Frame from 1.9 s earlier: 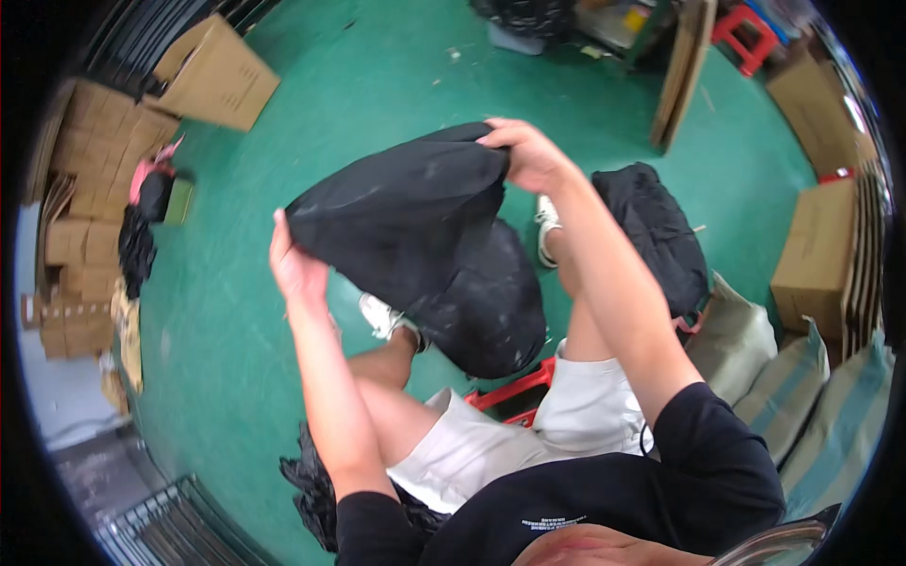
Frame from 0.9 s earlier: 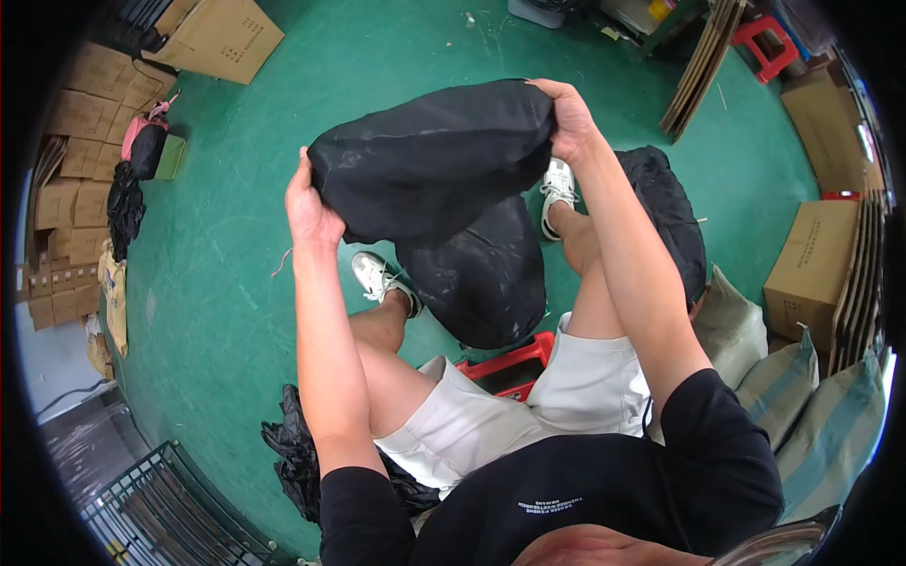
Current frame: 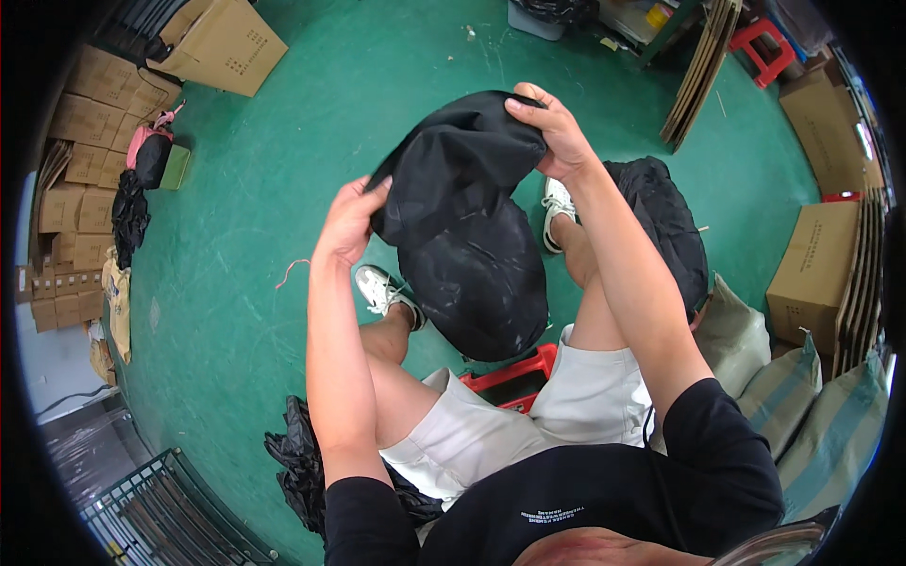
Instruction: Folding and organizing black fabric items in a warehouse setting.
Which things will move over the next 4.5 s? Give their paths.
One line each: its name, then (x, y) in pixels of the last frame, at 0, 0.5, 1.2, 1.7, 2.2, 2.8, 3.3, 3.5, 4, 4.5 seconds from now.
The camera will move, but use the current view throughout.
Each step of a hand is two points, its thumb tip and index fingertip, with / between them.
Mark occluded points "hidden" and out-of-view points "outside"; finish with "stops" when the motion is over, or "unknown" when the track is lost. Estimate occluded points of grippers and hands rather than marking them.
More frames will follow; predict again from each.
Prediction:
black fabric cover: (453, 163) (428, 198) (424, 165) (416, 153) (402, 166) (433, 184) (422, 152) (412, 164) (374, 121) (461, 212)
left hand: (392, 176)/(403, 173) (332, 158)/(378, 152) (300, 174)/(324, 144) (298, 171)/(315, 142) (294, 172)/(307, 140) (293, 169)/(319, 148) (341, 147)/(364, 132) (337, 152)/(359, 137) (305, 130)/(325, 105) (426, 236)/(429, 237)
right hand: (510, 101)/(533, 107) (485, 156)/(461, 157) (535, 96)/(485, 111) (531, 116)/(508, 75) (502, 114)/(464, 120) (489, 138)/(469, 146) (507, 71)/(491, 69) (488, 76)/(468, 81) (472, 46)/(459, 39) (517, 207)/(518, 210)

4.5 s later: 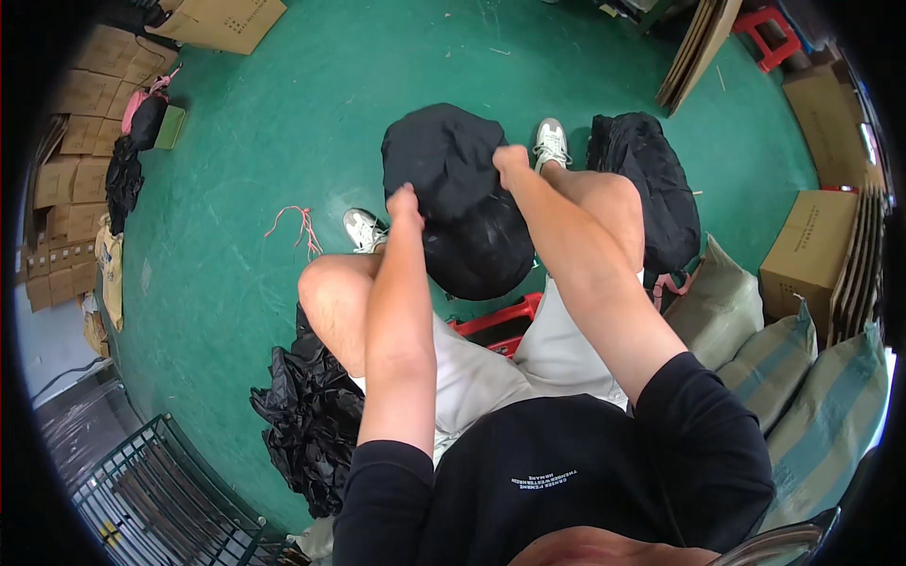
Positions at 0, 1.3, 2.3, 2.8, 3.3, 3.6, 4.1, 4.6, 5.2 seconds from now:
black fabric cover: (443, 158) (445, 200) (445, 214) stops
black fabric cover: hidden hidden hidden (422, 384) (412, 379) (416, 377) (218, 373) (431, 86) (418, 95)
left hand: (408, 182)/(410, 184) (451, 263)/(451, 278) (285, 356)/(296, 354) (437, 400)/(439, 407) (413, 393)/(401, 387) (401, 388)/(403, 390) (191, 401)/(192, 390) (476, 195)/(458, 197) (370, 71)/(395, 71)
right hand: (499, 152)/(500, 156) (513, 206)/(517, 197) (604, 127)/(601, 130) (599, 149)/(594, 150) (593, 149)/(594, 151) (601, 146)/(602, 146) (522, 147)/(519, 146) (427, 54)/(397, 64) (443, 89)/(405, 76)

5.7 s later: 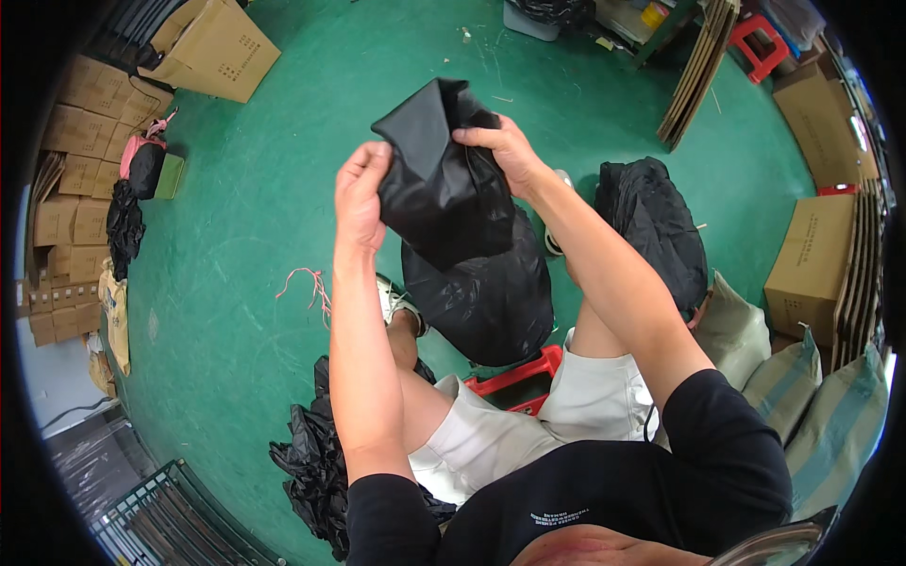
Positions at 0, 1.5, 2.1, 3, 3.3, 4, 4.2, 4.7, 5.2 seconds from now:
black fabric cover: (442, 170) (437, 169) (392, 167) (394, 177) (425, 199) (446, 198) (467, 195) (429, 163) (469, 158)
left hand: (392, 153)/(402, 153) (380, 171)/(375, 179) (328, 158)/(317, 162) (376, 160)/(379, 154) (406, 196)/(431, 161) (408, 201)/(432, 170) (437, 233)/(442, 209) (315, 159)/(340, 138) (365, 174)/(379, 132)
right hand: (458, 133)/(449, 121) (492, 150)/(498, 141) (457, 170)/(465, 163) (420, 224)/(445, 217) (469, 121)/(445, 121) (475, 141)/(457, 142) (490, 118)/(483, 124) (521, 91)/(488, 101) (552, 81)/(525, 83)

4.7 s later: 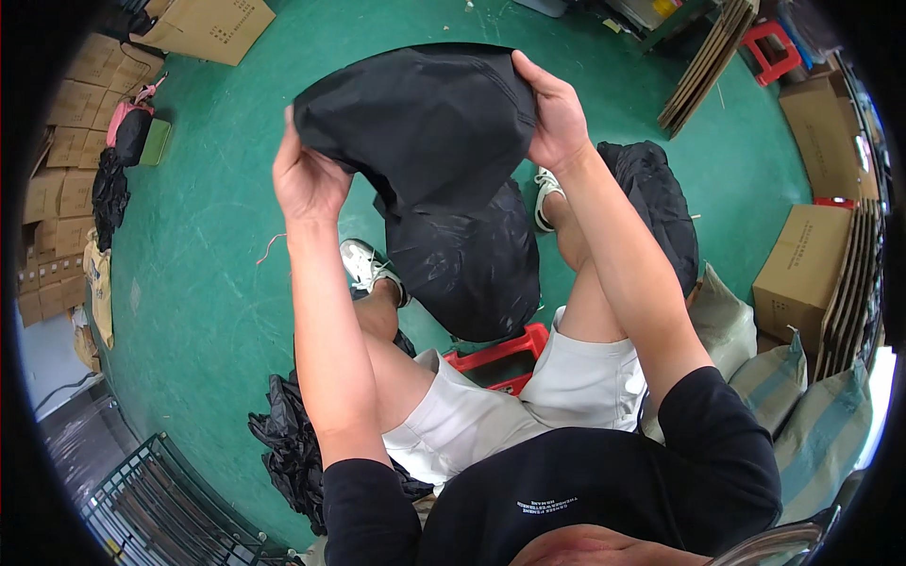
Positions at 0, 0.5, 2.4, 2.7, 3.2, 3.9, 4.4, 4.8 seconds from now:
black fabric cover: (420, 125) (463, 122) (463, 125) (440, 106) (460, 112) (500, 112) (478, 113) (451, 92)
left hand: (298, 115)/(326, 94) (350, 130)/(369, 88) (350, 147)/(345, 138) (271, 127)/(295, 93) (370, 124)/(391, 101) (379, 124)/(393, 127) (417, 115)/(434, 115) (356, 95)/(386, 76)
right hand: (525, 55)/(489, 62) (560, 49)/(530, 47) (557, 49)/(508, 53) (575, 47)/(535, 38) (550, 69)/(527, 64) (517, 59)/(503, 68) (558, 58)/(542, 58) (549, 41)/(505, 62)

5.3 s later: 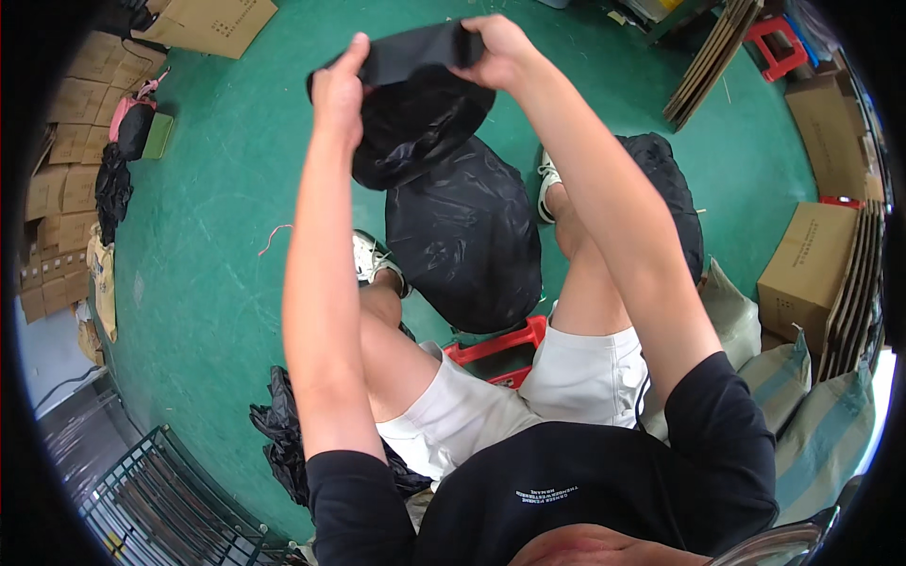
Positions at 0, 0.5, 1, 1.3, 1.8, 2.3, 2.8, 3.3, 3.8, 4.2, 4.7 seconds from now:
black fabric cover: (413, 99) (399, 80) (455, 200) (462, 216) (463, 218) (466, 227) (472, 246) stops
black fabric cover: hidden hidden hidden hidden hidden hidden hidden (406, 356) (394, 349) (309, 365) (373, 153)
left hand: (362, 37)/(370, 41) (356, 88)/(363, 91) (439, 252)/(444, 258) (447, 274)/(454, 283) (454, 282)/(459, 292) (457, 289)/(460, 300) (441, 311)/(439, 297) (371, 387)/(377, 391) (399, 371)/(401, 376) (288, 343)/(295, 347) (361, 97)/(381, 120)
right hand: (463, 22)/(450, 24) (467, 66)/(450, 68) (505, 220)/(510, 222) (519, 253)/(521, 255) (520, 263)/(521, 265) (529, 196)/(535, 194) (544, 167)/(545, 168) (598, 143)/(600, 145) (616, 160)/(620, 162) (572, 164)/(575, 165) (403, 157)/(394, 114)

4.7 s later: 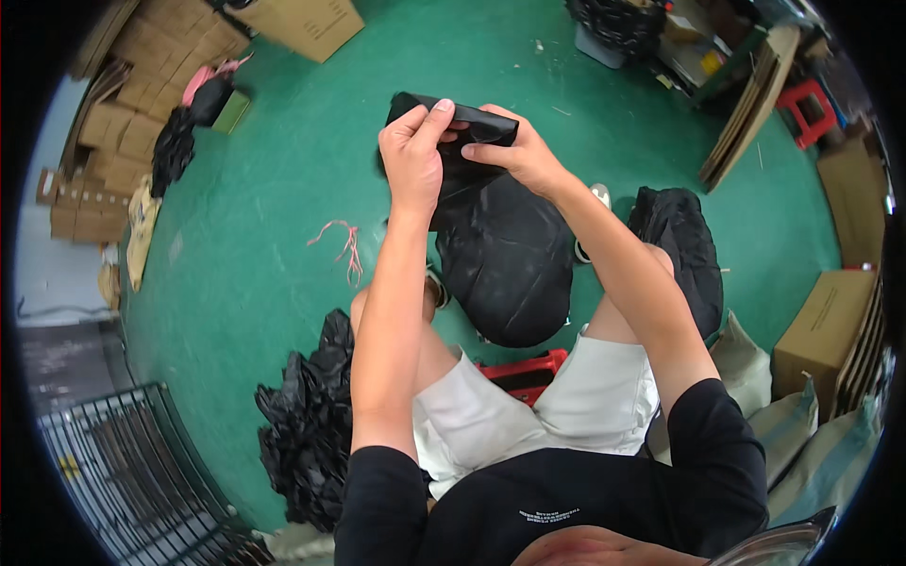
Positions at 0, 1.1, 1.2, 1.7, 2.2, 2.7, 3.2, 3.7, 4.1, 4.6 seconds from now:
black fabric cover: (446, 149) (504, 102) (498, 103) (459, 149) (477, 149) (490, 165) (520, 172) (463, 153) (453, 168) (469, 161)
left hand: (446, 101)/(457, 123) (493, 121)/(472, 82) (464, 116)/(458, 86) (431, 100)/(447, 94) (395, 100)/(416, 97) (368, 102)/(423, 101) (490, 172)/(502, 147) (377, 112)/(424, 98) (397, 129)/(443, 113) (346, 128)/(387, 110)
right hand: (469, 156)/(464, 125) (519, 90)/(493, 97) (501, 95)/(485, 105) (503, 119)/(520, 59) (513, 114)/(499, 111) (569, 133)/(536, 129) (523, 141)/(504, 138) (537, 138)/(530, 133) (487, 159)/(475, 107) (530, 112)/(510, 121)

